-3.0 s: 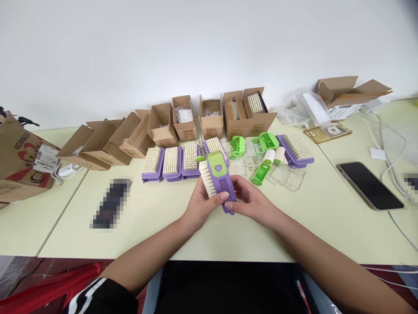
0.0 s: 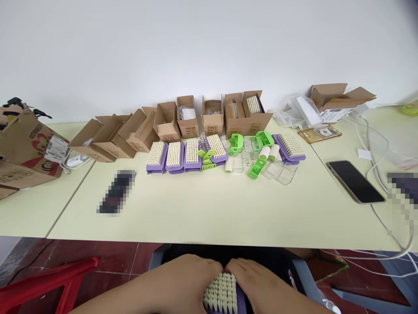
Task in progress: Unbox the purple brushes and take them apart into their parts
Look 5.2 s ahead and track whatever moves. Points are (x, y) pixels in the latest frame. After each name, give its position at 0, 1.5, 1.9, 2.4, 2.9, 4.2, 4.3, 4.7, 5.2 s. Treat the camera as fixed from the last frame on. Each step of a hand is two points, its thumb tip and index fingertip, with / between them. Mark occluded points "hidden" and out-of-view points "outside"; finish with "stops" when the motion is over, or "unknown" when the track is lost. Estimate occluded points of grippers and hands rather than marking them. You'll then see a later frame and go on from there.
purple brush with cream bristles: (223, 295) (229, 303) (226, 299) (211, 208) (220, 173) (146, 142) (137, 138) (169, 133) (177, 145)
green plastic end cap: hidden hidden (251, 300) (275, 174) (263, 138) (259, 141) stops
left hand: outside/(214, 294) outside outside/(213, 306) (221, 208)/(219, 196) (224, 170)/(223, 164) (140, 134)/(149, 134) (127, 126)/(139, 130) (182, 140)/(161, 118) (178, 156)/(185, 138)
right hand: outside/(228, 285) outside/(241, 308) outside/(249, 300) (264, 188)/(266, 157) (255, 148)/(261, 125) (257, 149)/(259, 131) stops

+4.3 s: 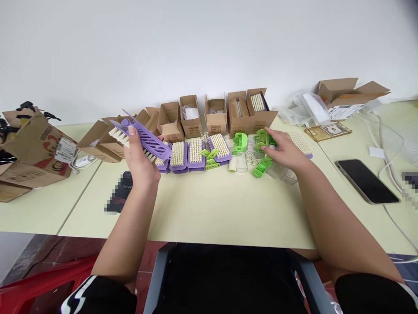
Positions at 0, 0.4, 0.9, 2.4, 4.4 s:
purple brush with cream bristles: (141, 140) (172, 134) (180, 146) hidden hidden
left hand: (131, 128)/(143, 131) (186, 140)/(164, 120) (181, 157)/(188, 138) (231, 119)/(237, 120) (232, 123)/(230, 117)
right hand: (261, 148)/(263, 130) (262, 148)/(263, 130) (262, 148)/(263, 129) (242, 114)/(238, 115) unknown

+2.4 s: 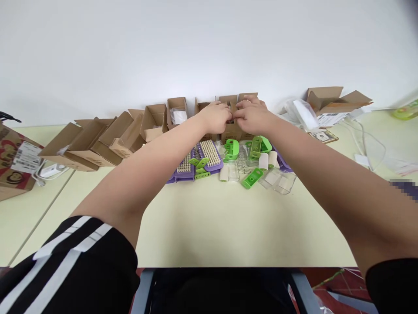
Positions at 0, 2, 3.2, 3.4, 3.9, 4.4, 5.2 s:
purple brush with cream bristles: hidden hidden (227, 110) (228, 110) (238, 88) (260, 86) (267, 90)
green plastic end cap: hidden hidden hidden hidden hidden (230, 83) (251, 70)
clear plastic brush cover: hidden hidden hidden (231, 117) (240, 87) (275, 96) (281, 103)
left hand: (222, 125)/(229, 125) (224, 128)/(222, 122) (223, 128)/(223, 128) (224, 127)/(223, 129) (224, 129)/(224, 131) (225, 129)/(226, 128) (240, 132)/(233, 121)

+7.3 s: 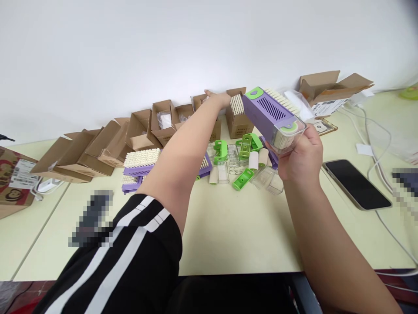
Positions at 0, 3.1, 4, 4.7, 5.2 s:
purple brush with cream bristles: (272, 117) (258, 122) (185, 175) (198, 192) (192, 230)
green plastic end cap: (255, 93) (244, 105) (164, 172) (193, 177) (210, 208)
clear plastic brush cover: (289, 136) (272, 141) (207, 196) (183, 224) (163, 247)
right hand: (286, 133)/(291, 132) (281, 131)/(281, 137) (206, 206)/(215, 167) (201, 234)/(193, 202) (211, 202)/(205, 185)

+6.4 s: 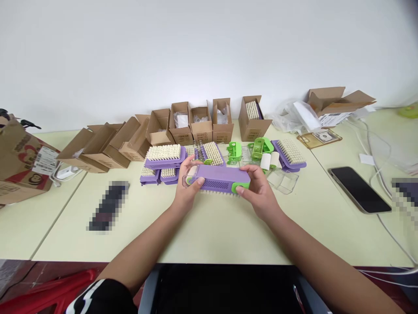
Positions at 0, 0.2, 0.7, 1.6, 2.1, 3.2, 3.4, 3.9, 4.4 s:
purple brush with cream bristles: (219, 180) (210, 183) (208, 183) (193, 177) (196, 177) (201, 182) (202, 182) (206, 184) (207, 186)
green plastic end cap: (240, 187) (225, 200) (223, 200) (235, 189) (228, 192) (228, 198) (227, 198) (221, 202) (220, 203)
clear plastic brush cover: (191, 177) (189, 168) (186, 170) (166, 164) (170, 165) (175, 166) (177, 168) (186, 169) (186, 170)
left hand: (200, 180)/(193, 156) (197, 174)/(185, 157) (199, 179)/(183, 158) (172, 167)/(173, 155) (176, 166)/(176, 157) (185, 171)/(181, 157) (188, 172)/(181, 157) (198, 177)/(187, 160) (198, 174)/(189, 159)
right hand: (236, 187)/(242, 171) (221, 202)/(227, 178) (220, 203)/(224, 174) (234, 196)/(235, 171) (225, 205)/(231, 173) (225, 206)/(225, 174) (224, 206)/(225, 175) (221, 207)/(222, 180) (221, 207)/(221, 177)

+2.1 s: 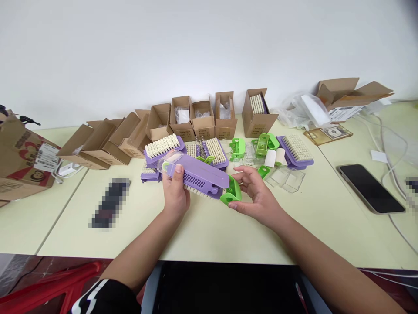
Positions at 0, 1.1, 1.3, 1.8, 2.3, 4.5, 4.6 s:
purple brush with cream bristles: (197, 175) (203, 180) (204, 181) (208, 182) (209, 184) outside outside
green plastic end cap: (231, 191) (231, 197) (230, 197) (223, 201) (222, 203) hidden hidden
clear plastic brush cover: (170, 163) (175, 164) (178, 166) (186, 167) (186, 168) hidden (253, 310)
left hand: (177, 164)/(176, 154) (186, 169)/(182, 154) (189, 170)/(182, 154) (200, 175)/(188, 157) (200, 172)/(190, 156) outside/(226, 313) outside/(227, 309)
right hand: (227, 204)/(234, 171) (228, 205)/(228, 172) (227, 206)/(227, 173) (223, 207)/(225, 178) (223, 207)/(224, 175) unknown

